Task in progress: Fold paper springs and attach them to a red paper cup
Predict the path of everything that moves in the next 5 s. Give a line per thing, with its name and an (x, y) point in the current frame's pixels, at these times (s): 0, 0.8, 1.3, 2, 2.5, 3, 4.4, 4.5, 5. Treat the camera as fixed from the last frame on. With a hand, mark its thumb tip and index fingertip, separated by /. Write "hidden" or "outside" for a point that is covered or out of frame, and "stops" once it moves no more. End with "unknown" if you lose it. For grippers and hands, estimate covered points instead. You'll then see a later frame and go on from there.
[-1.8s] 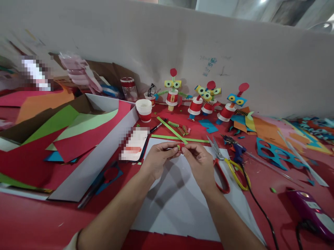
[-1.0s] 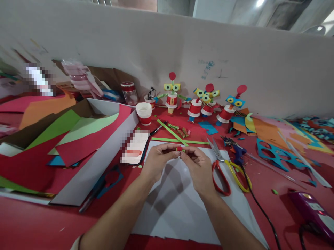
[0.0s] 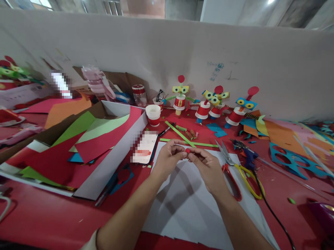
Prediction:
left hand: (188, 154)/(184, 145) (194, 155)/(191, 149) (189, 151)/(187, 151) (190, 153)/(187, 150) (192, 157)/(188, 151) (190, 155)/(188, 153) (190, 152)/(189, 146) stops
right hand: (189, 154)/(187, 150) (194, 153)/(194, 149) (192, 158)/(188, 149) (192, 155)/(190, 155) (190, 156)/(193, 153) (189, 155)/(188, 151) (191, 153)/(190, 152) (191, 153)/(191, 149) (191, 155)/(189, 147)

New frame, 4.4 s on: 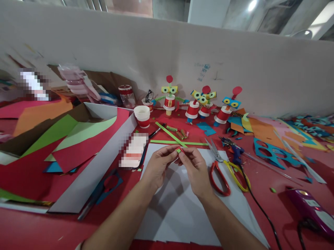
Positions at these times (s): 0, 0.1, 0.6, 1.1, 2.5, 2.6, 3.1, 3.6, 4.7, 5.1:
blue hot glue gun: (234, 149) (234, 149) (234, 149) (234, 149) (235, 148) (235, 148) (237, 141) (223, 156) (219, 156) (217, 157)

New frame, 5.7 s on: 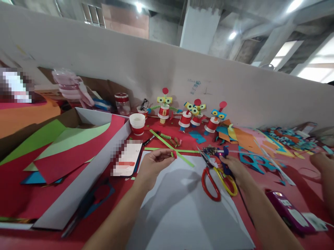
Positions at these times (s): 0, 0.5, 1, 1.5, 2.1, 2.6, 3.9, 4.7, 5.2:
right hand: (216, 155)/(219, 160) (177, 157)/(176, 152) (179, 157)/(179, 155) (179, 158)/(179, 156) (176, 161)/(177, 156) (175, 160)/(177, 156) (177, 161)/(178, 156) (181, 157)/(180, 155) (178, 157)/(178, 158)

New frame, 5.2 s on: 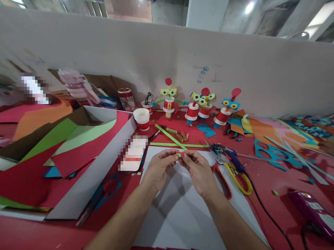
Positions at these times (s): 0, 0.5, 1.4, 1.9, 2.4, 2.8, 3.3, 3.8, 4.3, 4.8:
right hand: (183, 154)/(183, 155) (183, 154)/(183, 153) (183, 157)/(183, 160) (185, 160)/(184, 163) (187, 161)/(185, 161) (185, 161)/(184, 165) (185, 159)/(184, 160) (183, 159)/(185, 164) (182, 157)/(186, 160) (184, 155)/(185, 153)

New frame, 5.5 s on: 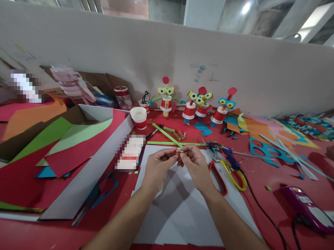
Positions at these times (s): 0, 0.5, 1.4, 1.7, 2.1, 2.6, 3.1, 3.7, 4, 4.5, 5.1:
red and green folded paper spring: (179, 151) (179, 151) (179, 149) (178, 150) (178, 152) (179, 150) (177, 153) (176, 154) (175, 153) (167, 156) (168, 160)
left hand: (180, 155)/(178, 150) (181, 156)/(179, 150) (179, 155)/(176, 147) (179, 155)/(173, 145) (180, 156)/(171, 148) (182, 158)/(178, 149) (179, 157)/(178, 154) (177, 157)/(178, 154) (174, 156)/(175, 154) (164, 156)/(169, 156) (161, 166)/(169, 161)
right hand: (181, 153)/(182, 152) (181, 152)/(182, 152) (182, 153)/(184, 151) (181, 154)/(181, 147) (181, 154)/(178, 153) (181, 153)/(180, 149) (179, 155)/(178, 152) (178, 156)/(177, 153) (179, 155)/(178, 154) (179, 159)/(175, 155) (177, 164)/(165, 156)

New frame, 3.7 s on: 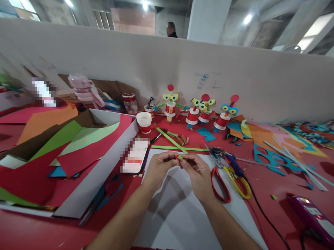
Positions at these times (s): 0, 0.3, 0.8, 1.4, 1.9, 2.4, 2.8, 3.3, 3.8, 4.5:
red and green folded paper spring: (180, 158) (179, 158) (170, 161) (171, 164) (173, 164) (172, 164) (173, 162) (172, 161) (169, 162) (166, 162)
left hand: (181, 162)/(181, 159) (178, 161)/(178, 159) (168, 160)/(172, 161) (165, 170)/(172, 166) (165, 170)/(171, 169) (165, 168)/(173, 168) (162, 163)/(169, 155) (157, 165)/(165, 159) (161, 165)/(167, 161) (161, 165)/(168, 166)
right hand: (181, 161)/(181, 158) (183, 160)/(182, 158) (182, 164)/(178, 160) (180, 169)/(169, 161) (182, 173)/(171, 167) (181, 171)/(173, 172) (184, 166)/(174, 155) (175, 168)/(174, 154) (174, 164)/(170, 161) (172, 163)/(170, 168)

